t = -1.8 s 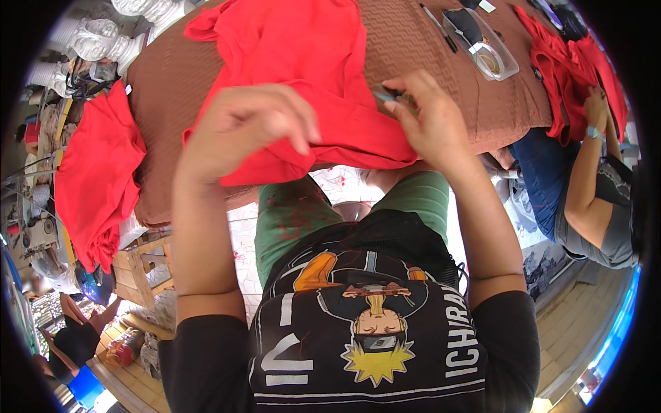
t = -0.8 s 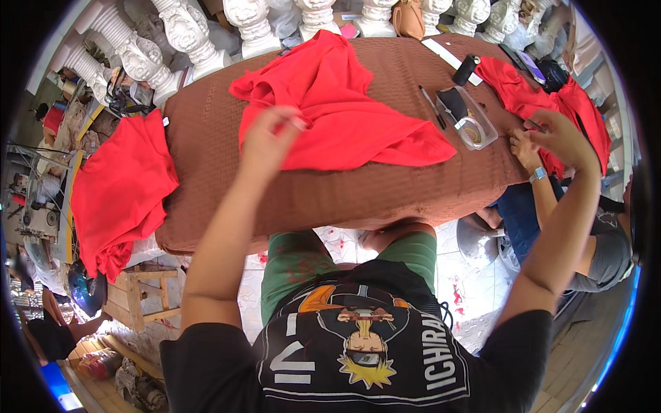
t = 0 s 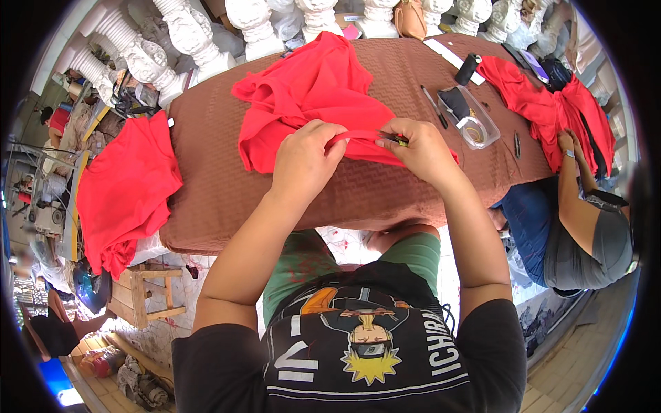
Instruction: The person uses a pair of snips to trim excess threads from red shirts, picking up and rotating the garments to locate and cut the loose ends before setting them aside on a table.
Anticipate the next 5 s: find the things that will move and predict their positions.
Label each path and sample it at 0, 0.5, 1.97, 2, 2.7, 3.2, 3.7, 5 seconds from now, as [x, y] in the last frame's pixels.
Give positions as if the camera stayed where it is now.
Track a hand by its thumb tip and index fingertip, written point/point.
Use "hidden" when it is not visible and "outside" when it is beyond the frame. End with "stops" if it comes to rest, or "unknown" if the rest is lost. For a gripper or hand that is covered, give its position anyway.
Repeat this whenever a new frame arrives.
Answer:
red shirt: [315, 108] [327, 123] [347, 136] [348, 134] [343, 143] [348, 137] stops
thread snips with yellow-green handle: [396, 138] [483, 91] [386, 161] [386, 161] [381, 152] [358, 172] [358, 177] [343, 173]
left hand: [339, 141]/[336, 130] [209, 135]/[208, 117] [363, 182]/[365, 169] [364, 181]/[365, 169] [318, 204]/[316, 184] [331, 184]/[328, 172] [329, 181]/[328, 173] [329, 177]/[329, 174]
right hand: [381, 145]/[384, 132] [466, 81]/[469, 78] [383, 157]/[383, 145] [382, 159]/[382, 146] [367, 157]/[373, 139] [351, 176]/[352, 166] [352, 181]/[350, 171] [346, 178]/[344, 170]

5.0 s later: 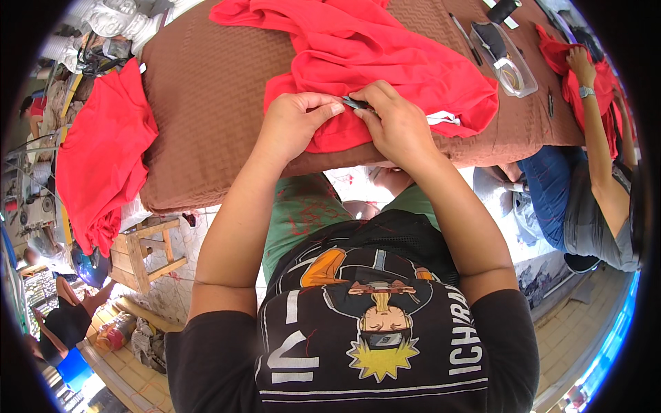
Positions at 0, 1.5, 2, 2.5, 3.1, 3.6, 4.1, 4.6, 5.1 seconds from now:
red shirt: [362, 60] [338, 69] [355, 69] [364, 59] [362, 69] [366, 68] [367, 74] stops
thread snips with yellow-green handle: [358, 104] [460, 94] [447, 89] [380, 116] [381, 125] [399, 111] [386, 122] [378, 127] [379, 132]
left hand: [340, 108]/[339, 105] [230, 82]/[241, 82] [281, 103]/[284, 107] [349, 128]/[348, 105] [343, 117]/[339, 111] [316, 165]/[310, 181] [365, 151]/[352, 130] [347, 135]/[345, 132] [354, 144]/[348, 134]
right hand: [361, 111]/[359, 100] [435, 93]/[433, 85] [420, 91]/[433, 94] [364, 120]/[368, 100] [375, 128]/[373, 119] [391, 117]/[389, 105] [380, 126]/[378, 112] [377, 133]/[373, 120] [380, 139]/[374, 127]

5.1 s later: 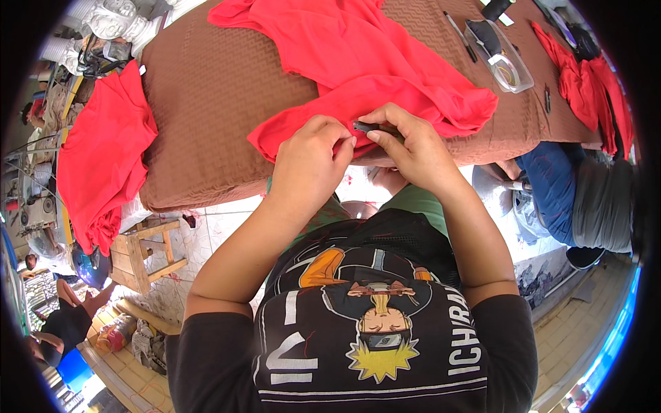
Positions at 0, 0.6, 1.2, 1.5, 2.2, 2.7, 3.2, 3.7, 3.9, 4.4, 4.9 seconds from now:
red shirt: [359, 70] [362, 70] [362, 75] [346, 54] [217, 29] [229, 27] [345, 6] outside [322, 57] [325, 66] [335, 70]
thread snips with yellow-green handle: [374, 128] [365, 135] [456, 80] [492, 79] [443, 34] outside hidden [518, 29] [458, 110] [460, 123] [457, 136]
left hand: [349, 140]/[343, 130] [334, 128]/[332, 128] [290, 145]/[293, 70] [296, 121]/[293, 95] [146, 109]/[139, 100] [229, 91]/[216, 70] [134, 19]/outside [124, 102]/[122, 71] [216, 151]/[214, 128] [404, 126]/[405, 107] [383, 207]/[375, 201]
right hand: [375, 135]/[369, 122] [367, 141]/[362, 128] [444, 81]/[445, 62] [477, 78]/[482, 58] [417, 32]/[422, 25] outside unknown

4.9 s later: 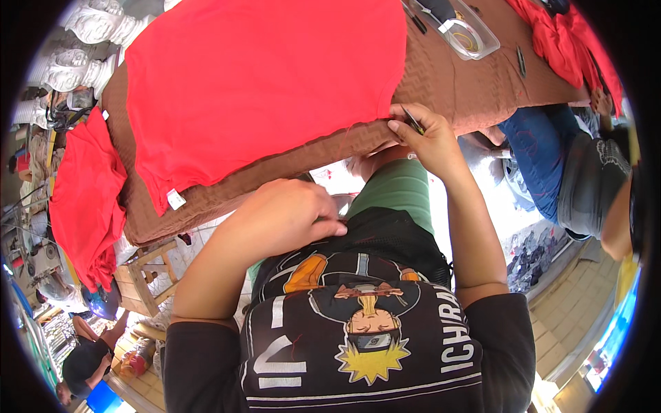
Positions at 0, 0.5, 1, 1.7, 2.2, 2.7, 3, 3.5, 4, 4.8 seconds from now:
red shirt: [263, 83] [260, 83] [258, 93] [263, 82] [258, 73] [246, 67] [236, 75] [239, 71] [243, 70] [239, 79]
thread snips with yellow-green handle: [413, 121] [410, 125] [375, 146] [421, 100] [505, 77] [399, 109] [411, 96] [406, 97] [396, 113] [387, 122]
left hand: [332, 216]/[324, 211] [342, 135]/[339, 125] [344, 148]/[344, 140] [292, 120]/[293, 131] [361, 103]/[370, 81] [340, 114]/[341, 90] [349, 120]/[350, 89] [351, 107]/[350, 92] [346, 103]/[346, 99] [340, 104]/[343, 103]
right hand: [390, 124]/[387, 113] [391, 126]/[396, 102] [367, 149]/[368, 132] [408, 108]/[409, 82] [494, 86]/[492, 58] [364, 116]/[370, 97] [376, 100]/[373, 102] [367, 100]/[369, 92] [365, 122]/[372, 109] [379, 128]/[378, 118]

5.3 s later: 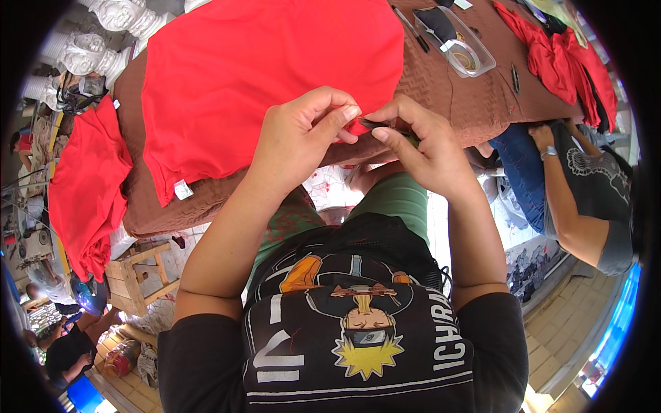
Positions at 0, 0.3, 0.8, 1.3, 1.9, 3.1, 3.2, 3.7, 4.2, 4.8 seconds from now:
red shirt: [268, 74] [269, 74] [269, 74] [271, 70] [271, 70] [273, 87] [271, 87] [270, 90] [285, 70] [272, 82]
thread snips with yellow-green handle: [390, 129] [387, 129] [381, 134] [426, 121] [388, 162] [395, 125] [398, 130] [366, 155] [419, 114] [376, 145]
left hand: [352, 108]/[354, 109] [350, 110]/[354, 109] [354, 112]/[357, 111] [334, 168]/[333, 164] [318, 157]/[326, 142] [338, 122]/[331, 123] [334, 119]/[326, 122] [337, 123]/[331, 126] [321, 146]/[305, 159] [308, 126]/[310, 113]
right hand: [376, 133]/[376, 121] [372, 134]/[373, 122] [373, 137]/[377, 127] [406, 125]/[407, 106] [385, 171]/[368, 130] [377, 129]/[387, 110] [379, 138]/[386, 115] [359, 164]/[365, 150] [411, 125]/[417, 105] [377, 156]/[376, 121]

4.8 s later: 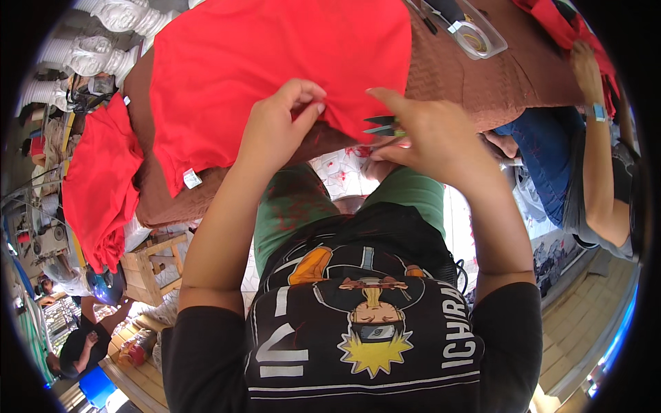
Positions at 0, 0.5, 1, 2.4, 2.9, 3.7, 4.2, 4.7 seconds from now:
red shirt: [277, 67] [275, 64] [274, 67] [275, 31] [264, 35] [265, 51] stops
thread snips with yellow-green handle: [386, 127] [404, 77] [407, 78] [402, 78] [390, 97] [391, 120] [390, 105] [399, 108]
left hand: [316, 109]/[317, 97] [319, 135]/[300, 126] [281, 172]/[272, 161] [379, 96]/[364, 67] [328, 63]/[333, 75] [337, 89]/[342, 82] [339, 92]/[342, 83] [349, 91]/[336, 68]
right hand: [388, 139]/[386, 103] [389, 85]/[387, 64] [396, 87]/[392, 72] [386, 87]/[386, 65] [364, 103]/[370, 81] [371, 121]/[374, 81] [375, 116]/[381, 89] [366, 108]/[373, 91]

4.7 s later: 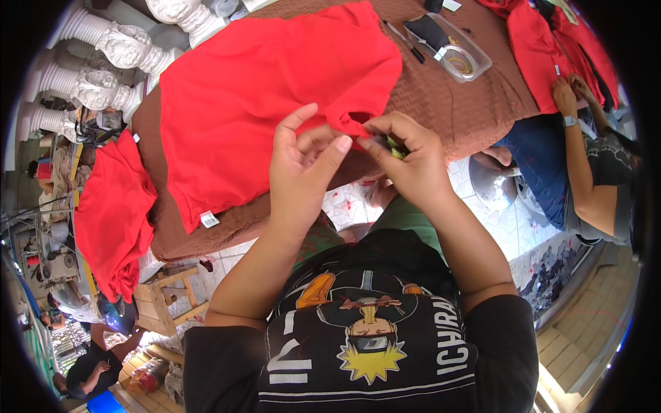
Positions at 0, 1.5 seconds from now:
red shirt: [271, 101] [295, 81]
thread snips with yellow-green handle: [390, 146] [559, 95]
left hand: [344, 137]/[332, 114] outside
right hand: [361, 149]/[367, 132] [535, 90]/[533, 80]

